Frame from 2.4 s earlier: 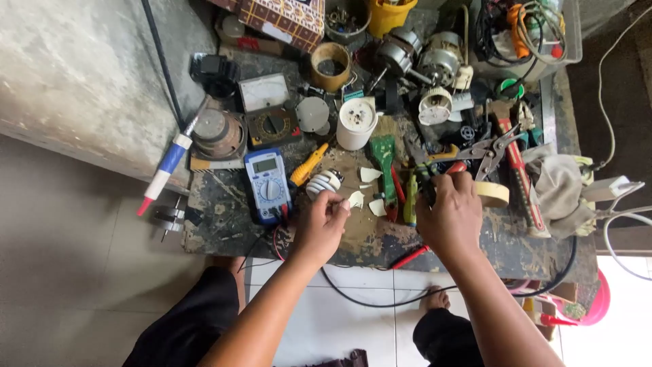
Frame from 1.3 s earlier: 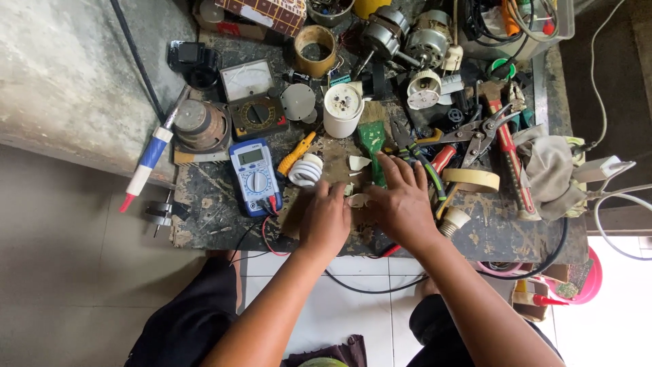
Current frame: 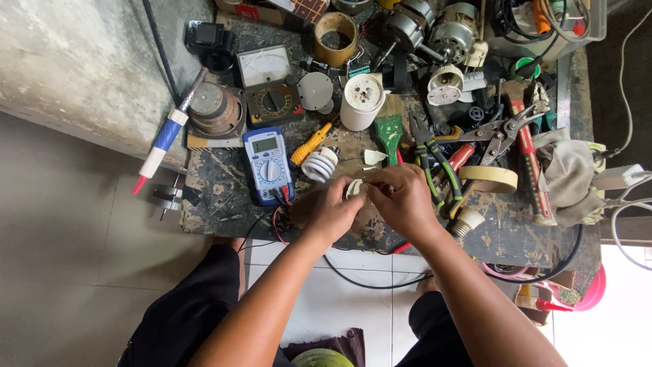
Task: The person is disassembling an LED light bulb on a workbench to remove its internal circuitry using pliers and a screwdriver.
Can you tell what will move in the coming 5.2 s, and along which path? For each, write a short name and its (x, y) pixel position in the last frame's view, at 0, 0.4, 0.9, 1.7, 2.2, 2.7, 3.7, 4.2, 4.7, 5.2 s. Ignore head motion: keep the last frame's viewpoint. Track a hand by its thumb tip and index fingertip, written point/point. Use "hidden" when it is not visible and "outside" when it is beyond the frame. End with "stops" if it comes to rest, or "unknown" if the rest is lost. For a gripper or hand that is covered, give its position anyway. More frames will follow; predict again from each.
left hand: (363, 200)/(365, 193) (353, 191)/(355, 191) (347, 187)/(350, 183) (351, 176)/(353, 179) (350, 167)/(361, 177) (351, 178)/(357, 181) (344, 169)/(356, 183) stops
right hand: (368, 188)/(365, 181) (377, 166)/(381, 151) (381, 158)/(381, 161) (375, 185)/(374, 178) (360, 196)/(358, 196) (376, 175)/(377, 167) (382, 170)/(379, 169) (374, 176)/(377, 171) (380, 210)/(382, 195) (367, 216)/(380, 203)

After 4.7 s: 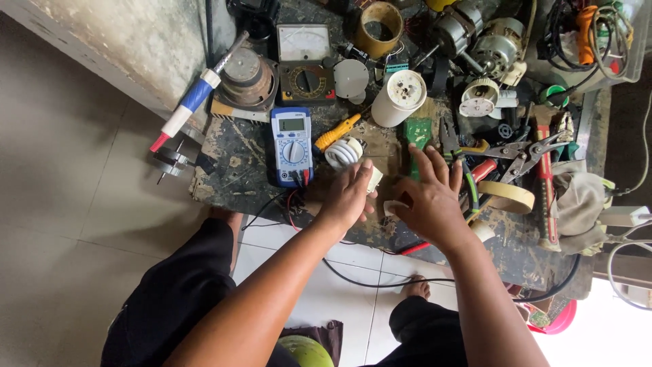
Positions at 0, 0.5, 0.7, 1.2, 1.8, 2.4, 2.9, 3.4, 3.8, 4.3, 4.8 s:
white spiral CFL bulb: (344, 152) (344, 152) (344, 152) (344, 152) (344, 152) (357, 157) (373, 183) (400, 197) (397, 161) (651, 274) outside
white plastic shard: (374, 178) (373, 181) (372, 181) (358, 177) (341, 173) (336, 170) (364, 198) (382, 209) (369, 175) (570, 246) outside
white plastic shard: (393, 207) (394, 209) (405, 183) hidden hidden hidden hidden hidden hidden hidden hidden
left hand: (367, 160)/(373, 175) (366, 161)/(372, 176) (366, 161)/(373, 177) (378, 164)/(389, 187) (343, 176)/(347, 174) (338, 173)/(343, 166) (371, 205)/(367, 177) (381, 215)/(383, 178) (370, 178)/(377, 149) (592, 252)/(582, 219) outside
right hand: (393, 209)/(398, 195) (379, 213)/(395, 202) (401, 183)/(408, 182) (380, 180)/(382, 181) (369, 163)/(375, 144) (354, 147)/(364, 141) (381, 180)/(389, 166) (422, 194)/(420, 184) (412, 163)/(411, 153) outside outside

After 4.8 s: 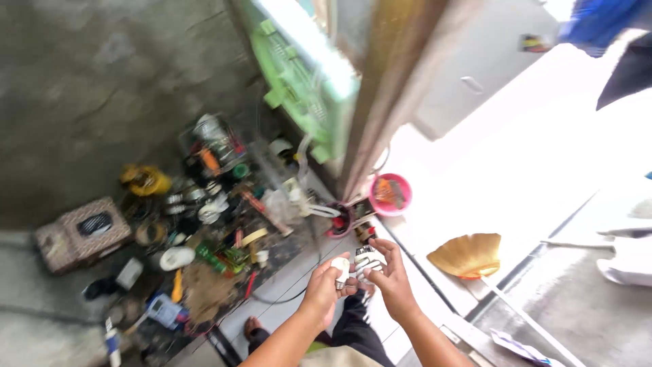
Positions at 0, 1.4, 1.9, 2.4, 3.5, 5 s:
white plastic shard: (339, 269) (453, 58) (433, 20) (425, 9) outside hidden
left hand: (339, 274)/(349, 254) (454, 60)/(451, 50) (437, 17)/(425, 12) (428, 7)/outside outside unknown

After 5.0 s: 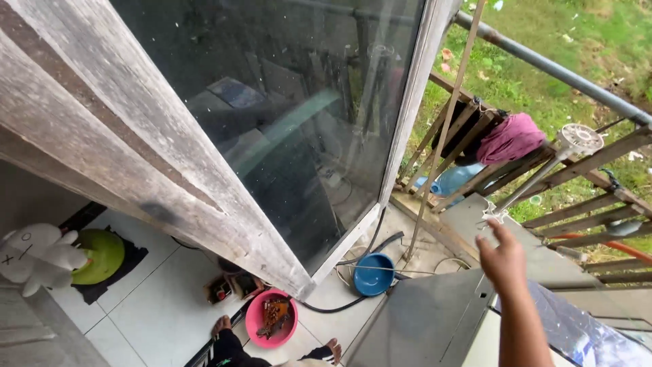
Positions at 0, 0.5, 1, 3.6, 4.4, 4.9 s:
right hand: (479, 241)/(489, 222) (356, 326)/(358, 316) (318, 314)/(320, 308) (210, 269)/(222, 268) (136, 180)/(141, 178) (150, 173)/(156, 169)

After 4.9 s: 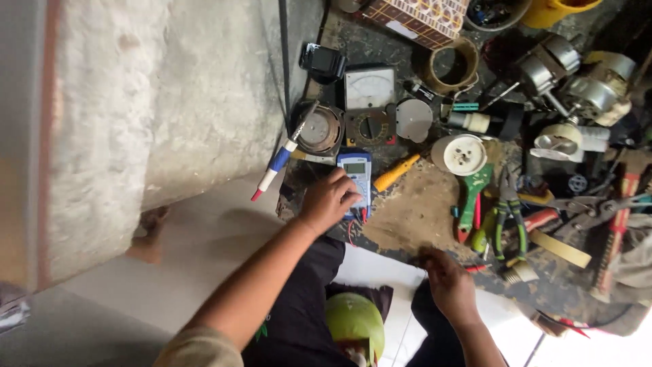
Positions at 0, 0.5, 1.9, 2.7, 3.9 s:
blue digital multimeter: (354, 183) (357, 184) (350, 202) stops
left hand: (360, 196)/(350, 194) (355, 185)/(347, 203) (229, 341)/(218, 333) (282, 289)/(274, 258) (366, 221)/(341, 176)
right hand: (429, 265)/(427, 251) (427, 252)/(424, 249) (419, 255)/(424, 251) (416, 252)/(418, 241) (415, 257)/(421, 249)

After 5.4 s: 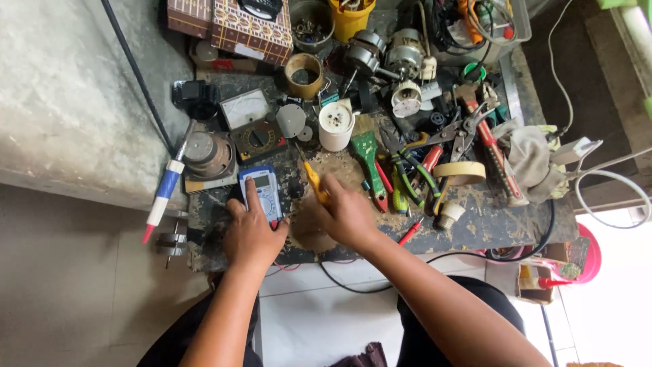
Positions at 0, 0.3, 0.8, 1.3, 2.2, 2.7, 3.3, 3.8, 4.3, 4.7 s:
yellow-handled screwdriver: (315, 181) (369, 195) (428, 157) (431, 165) stops
LED bulb housing with white circuit disc: (406, 99) (406, 99) (406, 99) (409, 103) (376, 166) (332, 204) (329, 211) (331, 212) (332, 213) (337, 210)
left hand: (284, 223)/(248, 181) (285, 225)/(248, 183) (284, 226)/(251, 186) (279, 225)/(248, 186) (350, 224)/(319, 162) (350, 229)/(322, 167) (343, 236)/(330, 176) (342, 229)/(334, 167) (342, 232)/(340, 176) (328, 206)/(336, 187)
right hand: (312, 210)/(319, 192) (380, 225)/(380, 226) (429, 182)/(442, 173) (418, 107)/(420, 98) (396, 167)/(398, 165) (352, 204)/(353, 199) (342, 209)/(345, 201) (341, 213)/(344, 193) (343, 210)/(344, 196) (344, 207)/(345, 194)

